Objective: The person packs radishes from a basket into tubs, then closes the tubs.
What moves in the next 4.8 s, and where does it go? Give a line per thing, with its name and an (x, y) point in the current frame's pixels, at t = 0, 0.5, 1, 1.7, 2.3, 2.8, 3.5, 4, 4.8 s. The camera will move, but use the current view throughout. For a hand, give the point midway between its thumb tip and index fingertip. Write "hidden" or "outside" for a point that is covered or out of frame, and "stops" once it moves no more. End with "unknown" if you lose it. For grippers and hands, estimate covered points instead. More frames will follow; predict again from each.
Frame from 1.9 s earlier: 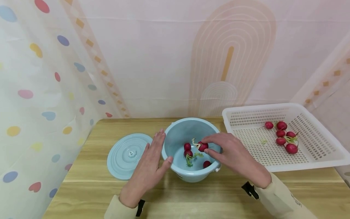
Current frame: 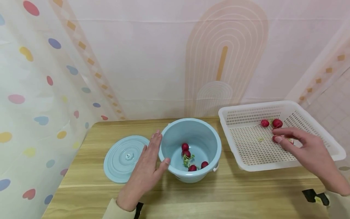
red radish with trimmed top: (275, 139) (275, 139) (275, 139) (275, 139) (276, 144) (276, 145) (280, 136) (282, 134) (276, 132)
right hand: (265, 136) (275, 134) (271, 133) (269, 137) (266, 142) (265, 145) (269, 137) (274, 134) (268, 132)

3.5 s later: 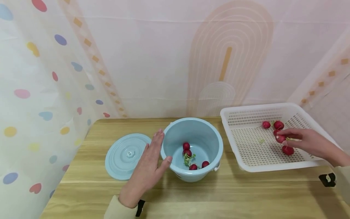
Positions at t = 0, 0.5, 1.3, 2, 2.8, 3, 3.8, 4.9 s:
red radish with trimmed top: (281, 137) (284, 136) (278, 134) (259, 134) (225, 136) (219, 136) (201, 144) (197, 151)
right hand: (270, 139) (275, 135) (270, 134) (251, 136) (217, 137) (211, 137) (192, 145) (208, 142)

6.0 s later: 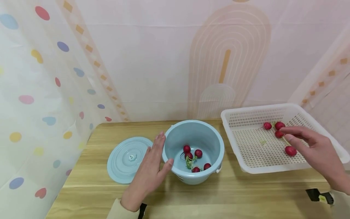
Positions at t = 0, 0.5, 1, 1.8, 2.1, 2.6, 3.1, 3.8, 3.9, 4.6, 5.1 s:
large red radish: (290, 151) (290, 151) (290, 151) (290, 151) (290, 151) (280, 150) (279, 149) (278, 141) (279, 140) (273, 137) (264, 136)
right hand: (274, 134) (285, 134) (285, 138) (280, 141) (277, 144) (268, 148) (269, 148) (270, 141) (270, 140) (265, 139) (257, 139)

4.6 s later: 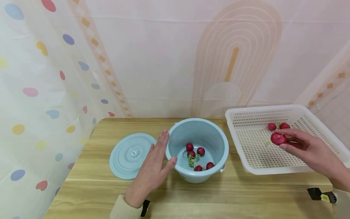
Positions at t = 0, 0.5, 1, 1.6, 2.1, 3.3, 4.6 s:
large red radish: (278, 139) (270, 137) (258, 138) (240, 140) (225, 142) (207, 147) (204, 159)
right hand: (269, 140) (261, 140) (250, 142) (233, 144) (217, 145) (197, 149) (214, 150)

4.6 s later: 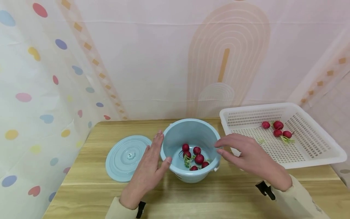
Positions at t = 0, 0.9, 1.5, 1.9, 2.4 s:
right hand: (209, 149) (247, 141) (262, 127) (261, 120) (258, 120)

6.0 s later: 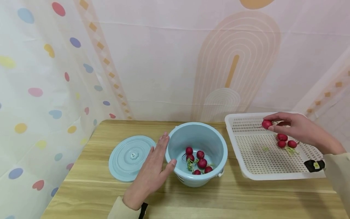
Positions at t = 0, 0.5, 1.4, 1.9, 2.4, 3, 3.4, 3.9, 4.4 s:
small red radish with thin root: hidden (261, 128) (232, 151) (213, 157) (205, 159) (203, 159) (203, 160) (201, 170) (201, 170)

